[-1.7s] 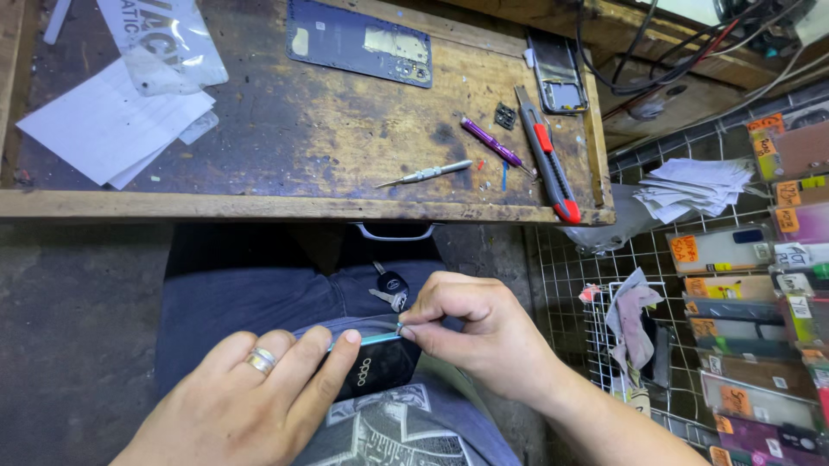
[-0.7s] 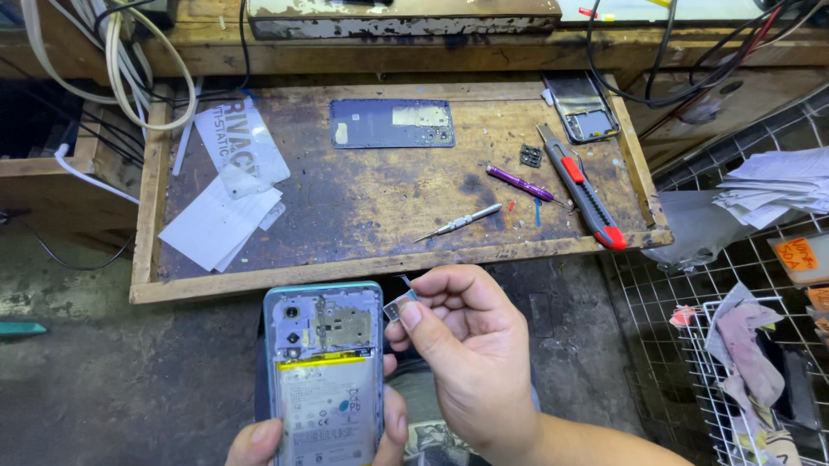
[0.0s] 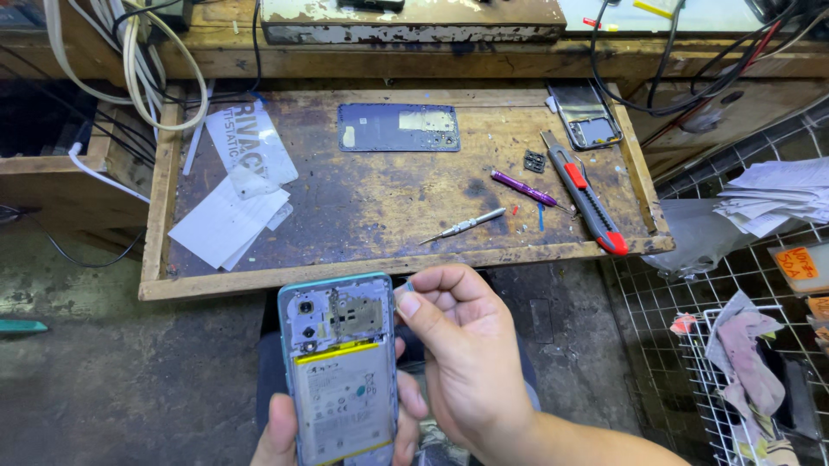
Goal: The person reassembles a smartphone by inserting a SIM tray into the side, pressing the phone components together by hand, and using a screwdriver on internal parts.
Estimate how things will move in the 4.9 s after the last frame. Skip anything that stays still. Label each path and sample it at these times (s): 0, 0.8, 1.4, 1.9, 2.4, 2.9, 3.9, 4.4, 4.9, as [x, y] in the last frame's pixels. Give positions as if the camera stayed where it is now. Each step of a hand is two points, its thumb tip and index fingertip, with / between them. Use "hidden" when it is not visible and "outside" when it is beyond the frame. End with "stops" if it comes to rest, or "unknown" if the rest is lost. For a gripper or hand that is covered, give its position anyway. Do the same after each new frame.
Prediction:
teal Oppo smartphone without back cover: [343, 386] [340, 373] [334, 368] [336, 369] [334, 375] [340, 378] [379, 369] [387, 387] [398, 395]
small SIM tray: [402, 293] [392, 284] [381, 286] [383, 284] [390, 297] [405, 309] [430, 282] [455, 338] [460, 354]
left hand: [262, 400]/[395, 342] [270, 402]/[389, 329] [261, 398]/[384, 325] [259, 387]/[380, 315] [253, 382]/[395, 339] [262, 374]/[404, 351] [325, 410]/[416, 331] [383, 405]/[398, 345] [377, 400]/[405, 357]
right hand: [414, 297]/[419, 281] [408, 286]/[405, 288] [387, 314]/[373, 288] [394, 317]/[384, 288] [398, 309]/[390, 303] [421, 304]/[406, 298] [439, 293]/[416, 281] [471, 360]/[454, 330] [469, 370]/[463, 356]

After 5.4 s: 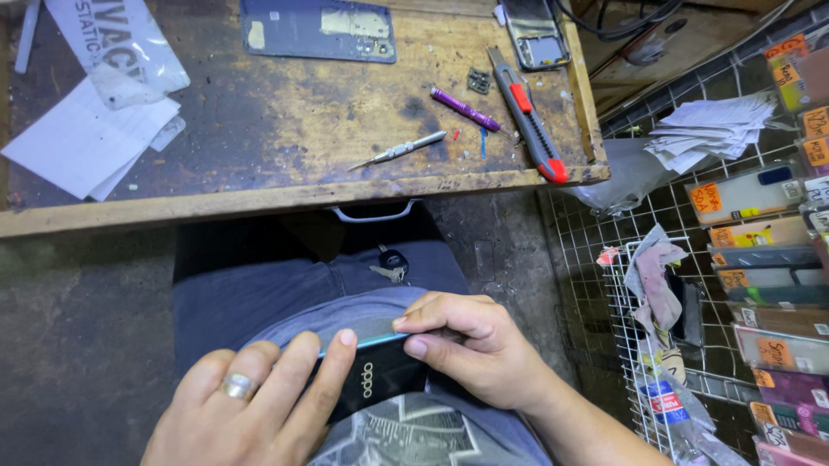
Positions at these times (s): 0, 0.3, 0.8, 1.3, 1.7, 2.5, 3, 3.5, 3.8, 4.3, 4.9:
teal Oppo smartphone without back cover: [330, 383] [339, 387] [336, 389] [340, 396] [344, 396] [348, 395] [352, 388] [350, 387] [355, 390] [352, 388] [304, 353]
small SIM tray: [400, 331] [410, 338] [406, 332] [409, 348] [413, 349] [416, 351] [424, 333] [420, 327] [436, 305] [445, 318] [452, 313]
left hand: [309, 397]/[337, 337] [312, 389]/[351, 338] [310, 398]/[346, 341] [312, 410]/[351, 348] [312, 405]/[353, 346] [319, 396]/[357, 345] [325, 408]/[360, 345] [326, 404]/[361, 341] [321, 395]/[357, 342] [314, 391]/[348, 343] [306, 401]/[271, 287]
right hand: [415, 348]/[403, 335] [420, 345]/[418, 338] [413, 336]/[411, 335] [421, 362]/[419, 354] [425, 365]/[418, 351] [429, 362]/[429, 359] [431, 335]/[430, 330] [429, 330]/[431, 327] [449, 298]/[440, 300] [455, 340]/[450, 320] [461, 327]/[456, 297]

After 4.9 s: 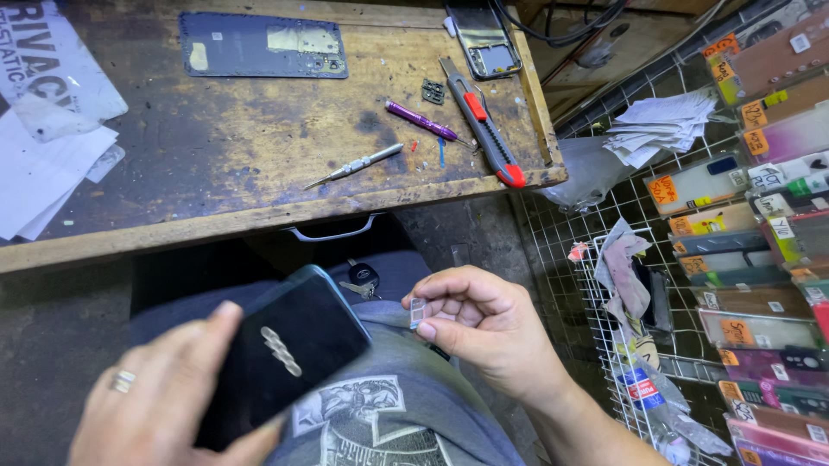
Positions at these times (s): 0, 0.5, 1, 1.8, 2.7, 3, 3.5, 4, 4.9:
teal Oppo smartphone without back cover: [266, 365] [192, 169] [210, 167] [198, 169] stops
small SIM tray: [417, 312] [394, 300] [373, 302] [366, 329] [368, 346] [368, 341] [366, 379] [377, 389] [373, 370]
left hand: [273, 414]/[227, 300] [233, 220]/[139, 135] [250, 210]/[192, 146] [366, 348]/[367, 344] [359, 361]/[366, 367] [363, 357]/[370, 355] [364, 389]/[362, 365] [372, 406]/[357, 385] [365, 387]/[361, 376]
right hand: [427, 325]/[420, 296] [401, 310]/[391, 281] [388, 313]/[387, 302] [385, 325]/[382, 332] [386, 346]/[383, 351] [385, 340]/[383, 343] [382, 382]/[383, 366] [383, 393]/[388, 381] [382, 371]/[383, 366]

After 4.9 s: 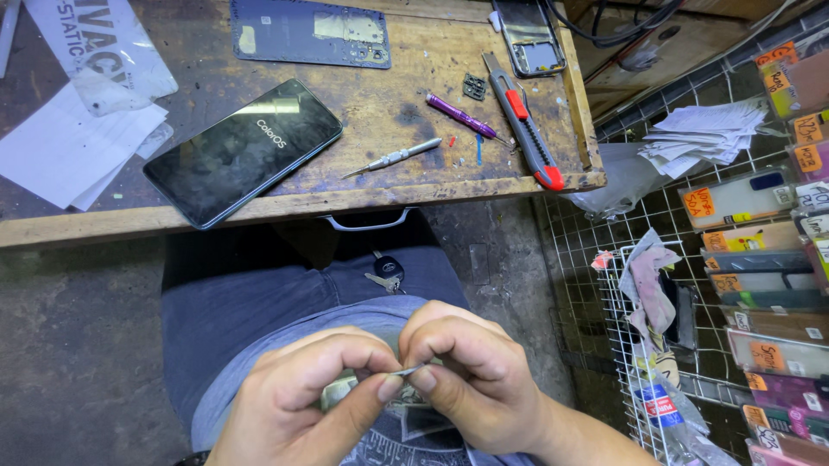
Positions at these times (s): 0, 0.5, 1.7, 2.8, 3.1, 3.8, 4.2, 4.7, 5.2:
teal Oppo smartphone without back cover: [242, 153] [242, 153] [242, 153] [316, 310] [327, 336] [340, 372] [344, 383] [350, 382] [348, 377]
small SIM tray: [404, 371] [401, 365] [455, 283] [422, 276] [424, 298] [425, 335] [424, 346] [434, 346] [435, 334]
left hand: [395, 388]/[391, 376] [395, 373]/[382, 365] [265, 258]/[229, 223] [288, 367]/[298, 342] [311, 390]/[305, 381] [309, 398]/[304, 387] [319, 420]/[336, 353] [321, 428]/[340, 365] [316, 422]/[302, 418]
right hand: [413, 374]/[414, 369] [410, 373]/[410, 342] [464, 292]/[471, 273] [440, 291]/[449, 274] [437, 309]/[446, 293] [435, 345]/[439, 331] [433, 360]/[441, 350] [448, 358]/[450, 349] [452, 344]/[442, 325]

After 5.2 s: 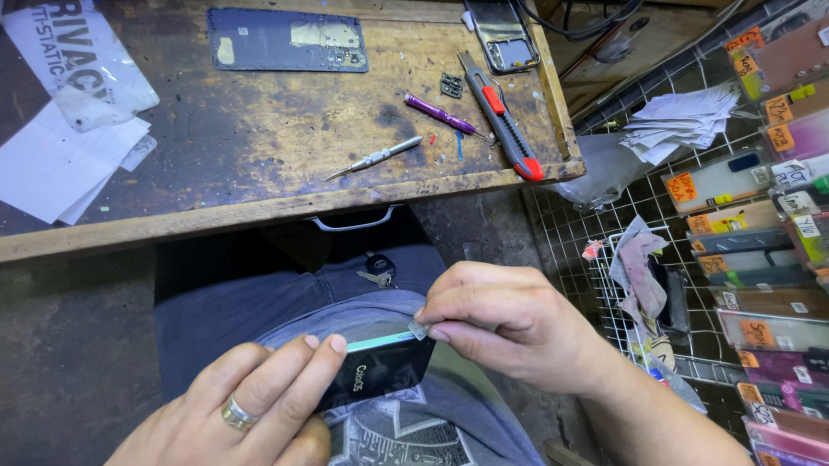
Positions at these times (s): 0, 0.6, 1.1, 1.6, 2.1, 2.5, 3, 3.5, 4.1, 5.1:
teal Oppo smartphone without back cover: [339, 377] [343, 378] [341, 373] [340, 376] [336, 376] [337, 375] [338, 380] [336, 364] [334, 397] [303, 383]
small SIM tray: [418, 329] [418, 333] [413, 333] [408, 334] [402, 331] [402, 329] [406, 333] [403, 313] hidden [376, 307]
left hand: [310, 422]/[296, 419] [315, 416]/[295, 414] [318, 424]/[305, 417] [313, 422]/[302, 418] [310, 424]/[299, 417] [308, 434]/[298, 416] [308, 441]/[297, 419] [305, 432]/[305, 398] [291, 398]/[346, 329] [212, 350]/[348, 334]
right hand: [435, 338]/[424, 320] [425, 331]/[429, 325] [431, 357]/[437, 335] [416, 351]/[411, 332] [409, 338]/[417, 331] [407, 338]/[419, 329] [411, 338]/[424, 332] [409, 315]/[407, 312] [396, 290]/[385, 295] [383, 307]/[371, 328]

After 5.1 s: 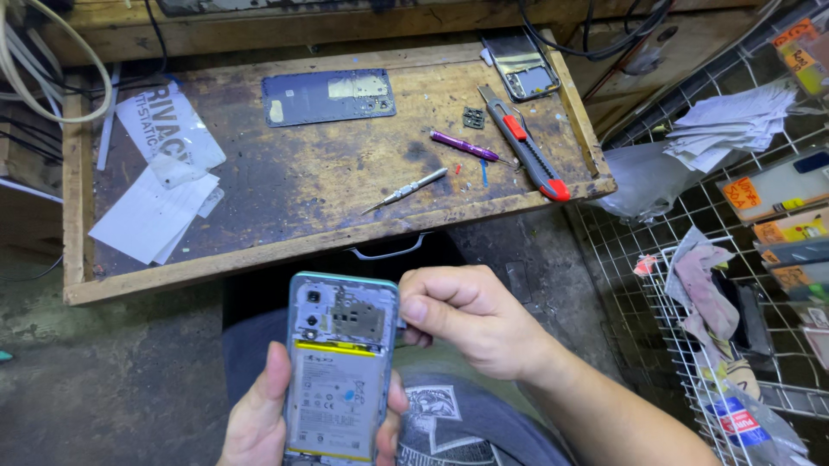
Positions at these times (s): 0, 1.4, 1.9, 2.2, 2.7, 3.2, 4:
teal Oppo smartphone without back cover: [337, 373] [340, 381] [336, 381] [335, 377] [341, 374] [348, 377] [340, 348]
small SIM tray: [400, 308] [396, 315] [392, 315] [392, 319] [397, 316] [400, 319] [398, 283]
left hand: [264, 343]/[378, 335] [265, 356]/[378, 344] [262, 356]/[378, 342] [271, 340]/[385, 350] [290, 332]/[387, 353] [291, 332]/[388, 345] [266, 330]/[380, 324]
right hand: [406, 307]/[398, 329] [400, 313]/[395, 330] [400, 318]/[396, 331] [400, 312]/[373, 300] [407, 311]/[375, 278] [411, 310]/[375, 279] [400, 313]/[377, 251]

